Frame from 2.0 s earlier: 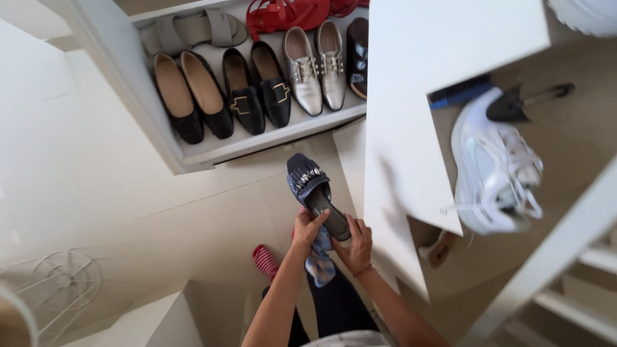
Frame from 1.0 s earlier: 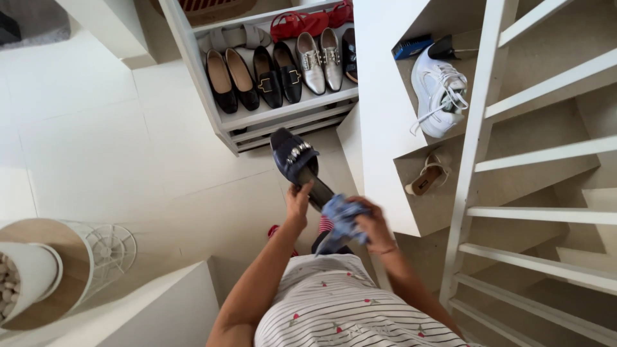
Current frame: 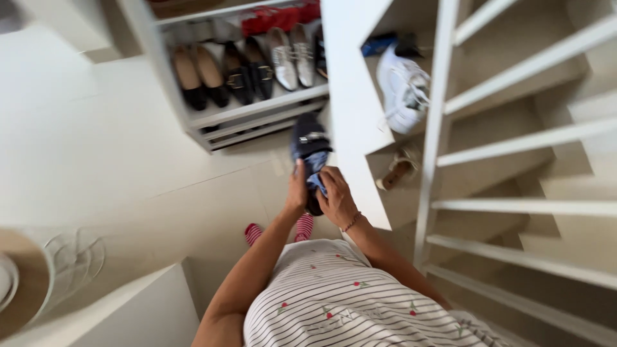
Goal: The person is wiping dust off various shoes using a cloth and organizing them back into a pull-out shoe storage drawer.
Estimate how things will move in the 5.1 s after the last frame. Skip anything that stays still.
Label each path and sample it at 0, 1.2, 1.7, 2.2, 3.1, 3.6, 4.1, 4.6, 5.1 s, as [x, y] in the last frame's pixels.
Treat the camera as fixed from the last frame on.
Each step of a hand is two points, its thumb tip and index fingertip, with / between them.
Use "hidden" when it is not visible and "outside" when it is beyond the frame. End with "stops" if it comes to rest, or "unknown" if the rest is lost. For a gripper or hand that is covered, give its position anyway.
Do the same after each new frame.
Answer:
blue checked cloth: [315, 170] [366, 241] [378, 223] [366, 221] [268, 193] [259, 161] [269, 133] [253, 137] [253, 143]
navy jeweled heeled sandal: [310, 154] [402, 206] [413, 197] [404, 192] stops
left hand: [302, 156]/[306, 163] [382, 207]/[375, 197] [369, 203]/[361, 197] [345, 198]/[338, 195] [255, 190]/[260, 180] [242, 156]/[249, 155] [260, 127]/[255, 129] [264, 128]/[262, 121] [264, 135]/[262, 133]
right hand: [320, 184]/[315, 177] [383, 214]/[383, 227] [394, 199]/[398, 213] [392, 207]/[384, 214] [281, 170]/[280, 173] [283, 141]/[287, 144] [289, 122]/[294, 123] [291, 107]/[297, 113] [296, 116]/[303, 118]

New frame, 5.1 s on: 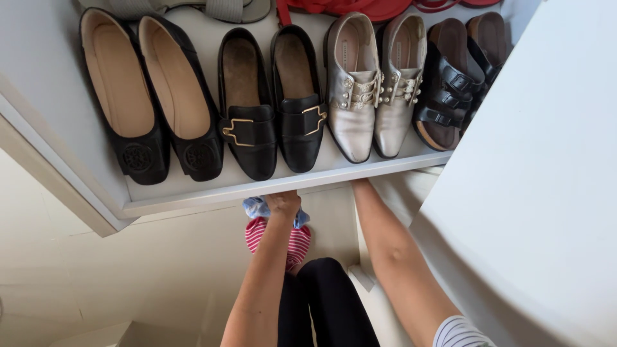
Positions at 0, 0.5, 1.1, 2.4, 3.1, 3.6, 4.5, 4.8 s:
blue checked cloth: [265, 209] [259, 230] [285, 335] outside outside outside outside outside
navy jeweled heeled sandal: hidden hidden [325, 228] outside outside outside outside outside
left hand: [287, 197]/[284, 190] [284, 221]/[278, 189] [290, 309]/[280, 273] outside outside outside outside outside
right hand: [346, 162]/[357, 163] [334, 167]/[341, 166] [320, 275]/[339, 261] outside outside outside outside outside

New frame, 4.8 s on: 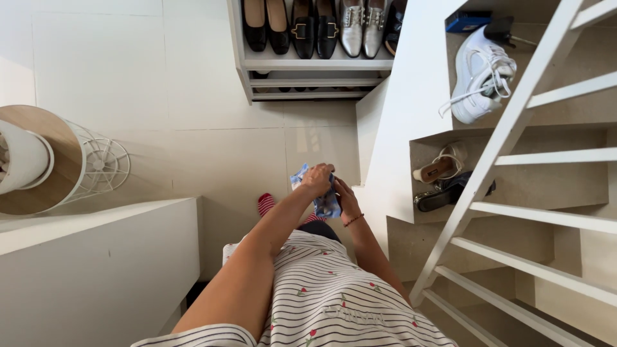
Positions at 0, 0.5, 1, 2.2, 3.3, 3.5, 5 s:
blue checked cloth: [322, 196] [300, 186] [298, 163] [277, 104] [285, 104] [282, 101] [308, 148]
left hand: [324, 179]/[333, 172] [297, 171]/[304, 163] [280, 148]/[286, 149] [271, 92]/[257, 83] [275, 92]/[274, 93] [274, 89]/[273, 89] [303, 126]/[309, 134]
right hand: [334, 181]/[331, 176] [305, 178]/[306, 175] [304, 149]/[305, 152] [277, 78]/[278, 83] [280, 82]/[286, 84] [274, 80]/[281, 83] [334, 124]/[337, 118]

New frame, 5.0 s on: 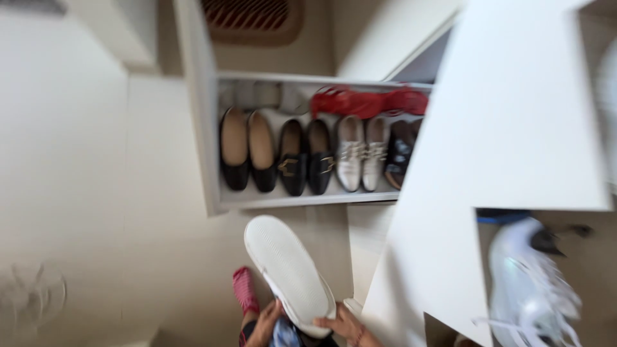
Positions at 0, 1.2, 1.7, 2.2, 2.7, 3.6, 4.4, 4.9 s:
blue checked cloth: [285, 334] outside outside outside outside outside outside outside
pair of white-soled slides: [288, 274] outside outside outside outside outside outside outside
left hand: [279, 303]/[287, 302] outside outside outside outside outside outside outside
right hand: [317, 326]/[321, 295] outside outside outside outside outside outside outside

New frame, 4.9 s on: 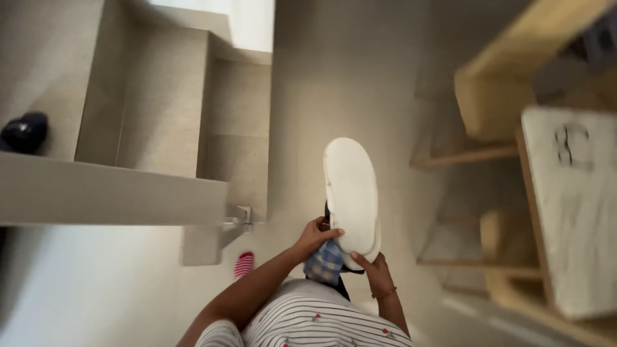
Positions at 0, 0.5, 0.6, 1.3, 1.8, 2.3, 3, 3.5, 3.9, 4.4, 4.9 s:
blue checked cloth: [325, 262] [304, 221] [287, 215] [243, 187] [249, 180] [241, 164] [229, 162] [236, 178] [246, 195] [266, 240] [301, 288]
pair of white-soled slides: [351, 201] [296, 155] [270, 150] [188, 134] [179, 153] [181, 144] [176, 145] [141, 165] stops
left hand: [341, 234]/[336, 226] [308, 187]/[298, 185] [287, 180]/[279, 180] [216, 160]/[206, 163] [219, 169]/[217, 178] [215, 162]/[214, 170] [203, 165]/[204, 171] [215, 184]/[218, 187] [226, 207]/[230, 209] [264, 256]/[271, 256] [307, 306]/[313, 298]
right hand: [354, 256]/[356, 244] [323, 202]/[329, 185] [304, 195]/[310, 179] [252, 148]/[247, 146] [220, 159]/[223, 152] [215, 149]/[224, 140] [206, 150]/[211, 135] [214, 173]/[227, 175] [239, 190]/[240, 198] [258, 240]/[260, 249] [293, 295]/[296, 301]

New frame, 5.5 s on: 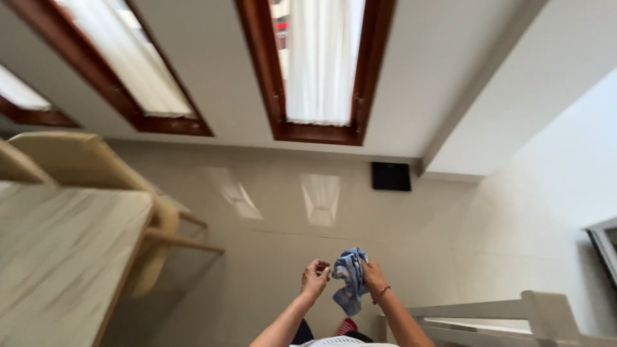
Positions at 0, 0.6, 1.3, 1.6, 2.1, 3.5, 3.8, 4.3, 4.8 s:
blue checked cloth: [349, 277] [388, 283] [461, 306] [546, 270] [610, 208] outside outside outside outside
left hand: [328, 270]/[328, 267] [371, 270]/[373, 268] [441, 276]/[439, 275] [517, 238]/[504, 239] [599, 180]/[595, 176] outside outside outside outside
right hand: [360, 259]/[360, 271] [396, 287]/[394, 283] [503, 319]/[496, 320] [596, 292]/[584, 287] outside outside outside outside outside

